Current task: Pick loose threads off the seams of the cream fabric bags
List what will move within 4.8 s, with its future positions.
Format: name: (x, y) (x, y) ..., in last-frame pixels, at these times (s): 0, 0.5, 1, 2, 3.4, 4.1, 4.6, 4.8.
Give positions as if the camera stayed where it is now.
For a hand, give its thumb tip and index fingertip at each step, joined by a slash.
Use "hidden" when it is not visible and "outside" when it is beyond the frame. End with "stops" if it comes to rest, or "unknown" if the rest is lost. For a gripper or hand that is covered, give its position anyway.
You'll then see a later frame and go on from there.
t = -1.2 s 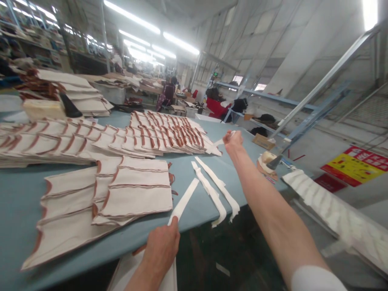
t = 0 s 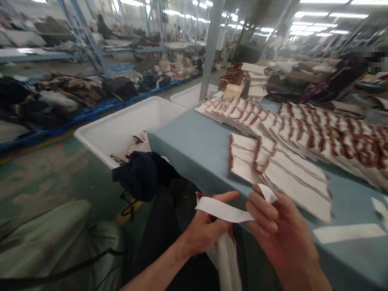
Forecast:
cream fabric bag with brown lining: (223, 257) (196, 249) (196, 249) (191, 236) (201, 233) stops
white tape strip: (233, 213) (204, 218) (200, 213) (205, 221) (212, 232) (208, 229) stops
left hand: (238, 216)/(235, 196) (192, 217)/(193, 214) (202, 217)/(202, 230) (186, 211)/(183, 241) (206, 221)/(207, 243) (200, 222)/(196, 243) (199, 221)/(197, 242) (206, 227)/(207, 237)
right hand: (265, 192)/(268, 208) (230, 189)/(234, 200) (222, 213)/(222, 218) (209, 216)/(208, 225) (215, 227)/(212, 229) stops

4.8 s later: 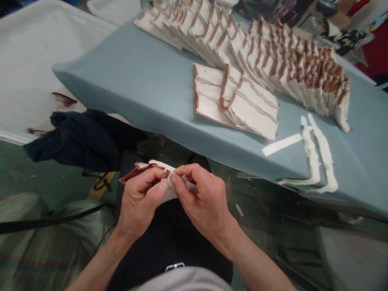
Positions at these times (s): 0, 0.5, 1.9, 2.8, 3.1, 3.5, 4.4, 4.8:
cream fabric bag with brown lining: (162, 188) (163, 179) (160, 181) (157, 183) (160, 188) (162, 190) (163, 188) (167, 204)
white tape strip: (170, 181) (175, 183) (174, 222) (177, 222) (183, 226) (186, 240) (186, 233) (198, 252)
left hand: (167, 178)/(171, 187) (167, 183)/(174, 191) (154, 184)/(162, 188) (160, 181)/(176, 179) (161, 189)/(173, 181) (175, 195)/(157, 212) (172, 197)/(157, 214) (175, 224)/(157, 252)
right hand: (174, 174)/(171, 180) (169, 178)/(177, 179) (157, 196)/(177, 188) (164, 174)/(179, 183) (171, 191)/(185, 194) (174, 199)/(187, 202) (184, 190)/(181, 196) (169, 181)/(173, 189)

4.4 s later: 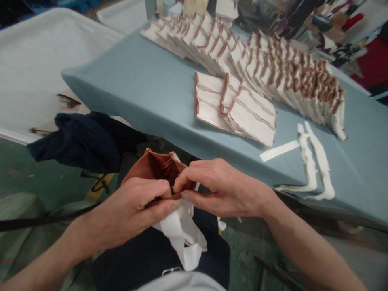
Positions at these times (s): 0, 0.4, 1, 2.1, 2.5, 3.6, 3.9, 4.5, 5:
cream fabric bag with brown lining: (162, 190) (166, 205) (176, 189) (185, 208) (180, 210) (175, 216) (175, 218) (170, 212) (181, 208)
white tape strip: (184, 234) (195, 253) hidden hidden hidden hidden hidden hidden hidden
left hand: (171, 199)/(156, 215) (174, 225)/(155, 252) (155, 177)/(144, 189) (188, 169)/(185, 187) (186, 169)/(179, 187) (183, 178)/(176, 193) (172, 179)/(169, 194) (164, 179)/(170, 190) (170, 194)/(186, 173)
right hand: (183, 193)/(180, 198) (169, 183)/(172, 191) (195, 179)/(196, 183) (186, 198)/(202, 175) (188, 194)/(198, 177) (175, 183)/(191, 182) (183, 184)/(190, 187) (183, 191)/(197, 191) (179, 174)/(198, 181)

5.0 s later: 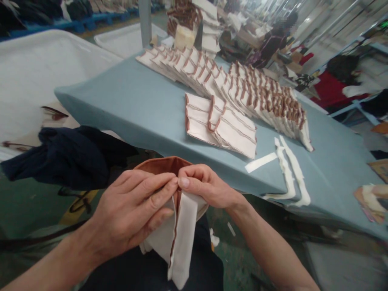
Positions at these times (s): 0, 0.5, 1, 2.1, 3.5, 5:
cream fabric bag with brown lining: (175, 222) (177, 229) (183, 229) (177, 235) (177, 227) (178, 244)
left hand: (164, 209)/(179, 189) (176, 205)/(170, 213) (176, 203)/(164, 228) (193, 200)/(187, 218) (177, 192)/(176, 206) (156, 206)/(170, 205)
right hand: (173, 191)/(190, 195) (184, 209)/(186, 219) (188, 206)/(190, 214) (198, 209)/(197, 205) (172, 217)/(190, 192) (167, 217)/(186, 212)

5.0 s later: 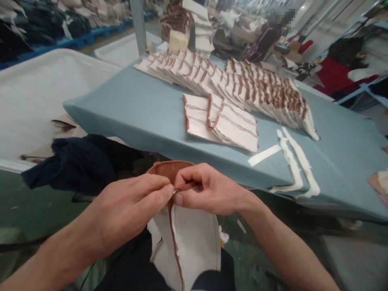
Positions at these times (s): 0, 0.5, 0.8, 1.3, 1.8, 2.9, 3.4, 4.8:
cream fabric bag with brown lining: (183, 230) (187, 229) (186, 229) (183, 225) (187, 225) (176, 215) (190, 218) (180, 224)
left hand: (162, 198)/(175, 197) (165, 213)/(183, 187) (170, 198)/(176, 205) (182, 199)/(171, 214) (180, 197)/(165, 220) (149, 182)/(141, 199) (185, 187)/(183, 196) (183, 183)/(177, 195)
right hand: (171, 206)/(189, 202) (177, 184)/(188, 191) (174, 207)/(190, 211) (189, 201)/(188, 212) (172, 206)/(194, 207) (198, 177)/(199, 180) (183, 199)/(198, 194) (183, 190)/(193, 189)

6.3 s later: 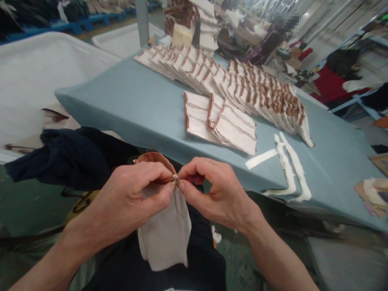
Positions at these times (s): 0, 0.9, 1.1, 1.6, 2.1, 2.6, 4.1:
cream fabric bag with brown lining: (165, 218) (169, 219) (171, 219) (176, 219) (175, 221) (174, 224) (172, 217)
left hand: (170, 183)/(170, 193) (173, 181)/(173, 193) (178, 181)/(178, 192) (179, 182)/(179, 196) (179, 181)/(173, 192) (170, 171)/(170, 185) (169, 171)/(167, 174)
right hand: (179, 182)/(180, 188) (178, 181)/(181, 187) (182, 180)/(184, 186) (186, 184)/(188, 188) (182, 182)/(187, 181) (177, 181)/(174, 169) (173, 181)/(191, 183)

